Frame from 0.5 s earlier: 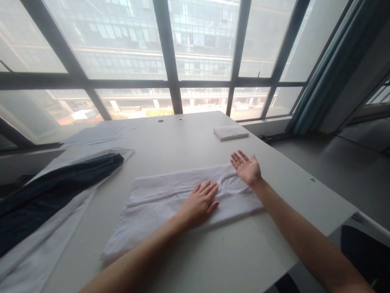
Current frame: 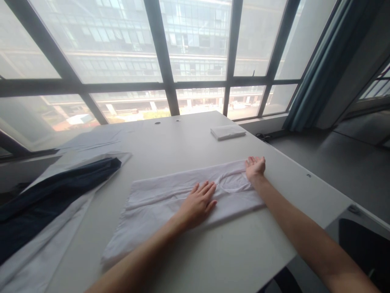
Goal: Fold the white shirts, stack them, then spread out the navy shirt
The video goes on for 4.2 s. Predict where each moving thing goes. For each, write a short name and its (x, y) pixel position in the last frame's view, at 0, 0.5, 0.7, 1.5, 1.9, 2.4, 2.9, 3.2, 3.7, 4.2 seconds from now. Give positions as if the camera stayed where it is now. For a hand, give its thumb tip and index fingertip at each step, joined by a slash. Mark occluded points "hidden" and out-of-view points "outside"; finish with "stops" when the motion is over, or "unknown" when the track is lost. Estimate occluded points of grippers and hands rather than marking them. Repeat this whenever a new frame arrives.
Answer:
white shirt: (186, 203) (201, 199) (204, 199) (206, 199) (209, 199) (209, 199) (210, 199) (209, 199) (208, 198) (200, 199)
left hand: (216, 202)/(218, 186) (208, 190)/(203, 177) (192, 188)/(186, 176) (127, 191)/(131, 184) (131, 204)/(126, 212) (132, 207)/(127, 214) (130, 207)/(127, 213) (132, 204)/(129, 202) (150, 204)/(147, 192) (213, 187)/(212, 174)
right hand: (262, 156)/(252, 148) (214, 175)/(213, 167) (215, 177)/(214, 168) (215, 177)/(215, 168) (216, 176)/(215, 169) (216, 176)/(215, 169) (216, 177)/(215, 169) (216, 177)/(215, 169) (220, 169)/(217, 165) (255, 157)/(252, 157)

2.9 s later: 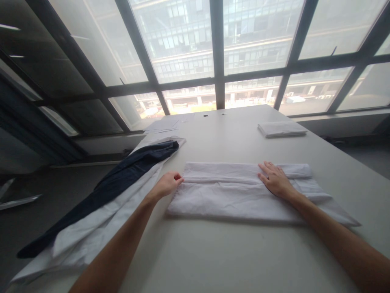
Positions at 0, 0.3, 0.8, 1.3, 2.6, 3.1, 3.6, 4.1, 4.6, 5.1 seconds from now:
white shirt: (250, 193) (249, 193) (248, 192) (241, 190) (226, 185) (223, 185) (222, 184) (223, 184) (224, 184) (227, 183)
left hand: (184, 178)/(182, 182) (185, 176)/(183, 175) (197, 180)/(195, 171) (257, 182)/(256, 170) (252, 180)/(251, 169) (251, 181)/(250, 168) unknown
right hand: (260, 173)/(259, 166) (260, 173)/(259, 166) (266, 166)/(262, 162) (319, 162)/(313, 162) (289, 157)/(273, 156) (282, 161)/(274, 153) (262, 169)/(264, 162) (304, 165)/(306, 167) (294, 169)/(293, 171) (295, 166)/(290, 160)

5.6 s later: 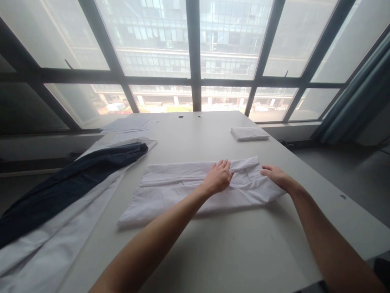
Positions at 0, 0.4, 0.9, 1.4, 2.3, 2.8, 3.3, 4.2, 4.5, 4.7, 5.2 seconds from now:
white shirt: (204, 189) (202, 187) (201, 188) (189, 191) stops
left hand: (234, 173)/(231, 163) (241, 169)/(236, 164) (221, 170)/(225, 165) (214, 162)/(213, 160) (224, 180)/(226, 170) (225, 181)/(222, 168) (224, 180)/(222, 167) (215, 174)/(216, 165) stops
right hand: (261, 173)/(259, 171) (259, 172)/(254, 170) (256, 165)/(254, 159) (219, 166)/(214, 164) (223, 186)/(222, 173) (240, 157)/(229, 157) (250, 153)/(238, 150) (216, 180)/(215, 168) (216, 182)/(215, 169) (218, 176)/(216, 168) (221, 171)/(222, 164)

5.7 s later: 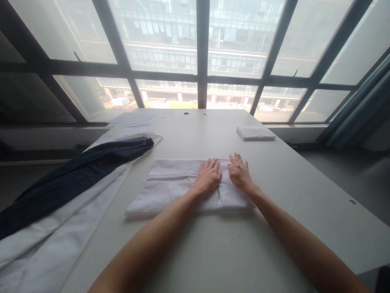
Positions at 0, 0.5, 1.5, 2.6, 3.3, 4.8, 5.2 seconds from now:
white shirt: (192, 186) (191, 185) (213, 180) (212, 180) (217, 177) (231, 178) (234, 176)
left hand: (220, 171)/(220, 162) (221, 171)/(221, 160) (190, 166)/(187, 158) (182, 171)/(174, 175) (200, 157)/(196, 150) (209, 157)/(210, 152) (215, 151)/(211, 155)
right hand: (231, 165)/(230, 156) (222, 171)/(221, 162) (239, 167)/(238, 159) (239, 168)/(238, 160) (238, 167)/(238, 160) (230, 187)/(226, 178) (227, 196)/(224, 200)

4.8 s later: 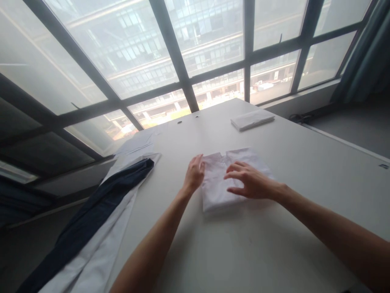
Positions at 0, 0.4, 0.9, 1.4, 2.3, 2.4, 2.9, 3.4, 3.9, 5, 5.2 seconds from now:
white shirt: (232, 177) (233, 175) (233, 175) (235, 175) stops
left hand: (206, 162)/(206, 156) (209, 154)/(208, 158) (219, 155)/(219, 153) (215, 157)/(219, 152) (222, 169)/(220, 161) (224, 163)/(221, 155) (229, 164)/(225, 154) (233, 169)/(228, 158) (227, 164)/(222, 154) (230, 172)/(227, 161) (230, 171)/(226, 161)
right hand: (229, 190)/(225, 180) (229, 199)/(227, 204) (228, 200)/(230, 206) (238, 200)/(236, 210) (245, 162)/(239, 163) (249, 156)/(243, 154) (238, 168)/(236, 158) (237, 157)/(233, 151) (228, 163)/(224, 156) (223, 178)/(221, 180) (219, 215)/(219, 219)

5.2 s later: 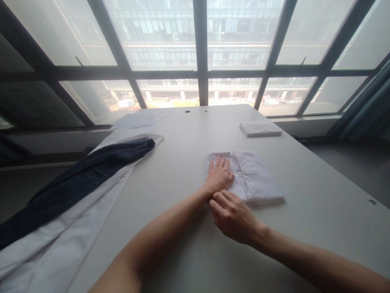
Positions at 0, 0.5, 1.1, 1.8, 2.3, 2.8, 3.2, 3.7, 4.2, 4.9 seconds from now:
white shirt: (240, 177) (240, 176) (240, 175) (241, 177) (236, 177) (238, 181) (238, 182) (235, 180) (216, 185) (214, 186)
left hand: (232, 172)/(229, 161) (232, 172)/(230, 161) (233, 172)/(230, 160) (229, 163)/(226, 154) (242, 170)/(235, 157) (238, 165)/(233, 156) (239, 168)/(233, 157) (232, 166)/(232, 157) (205, 154)/(213, 157) (208, 164)/(215, 156)
right hand: (218, 211)/(216, 214) (212, 221)/(211, 215) (216, 222)/(212, 203) (221, 230)/(223, 199) (259, 182)/(257, 171) (271, 180)/(268, 179) (262, 179)/(257, 173) (251, 170)/(248, 157) (210, 164)/(208, 169) (213, 162)/(218, 155)

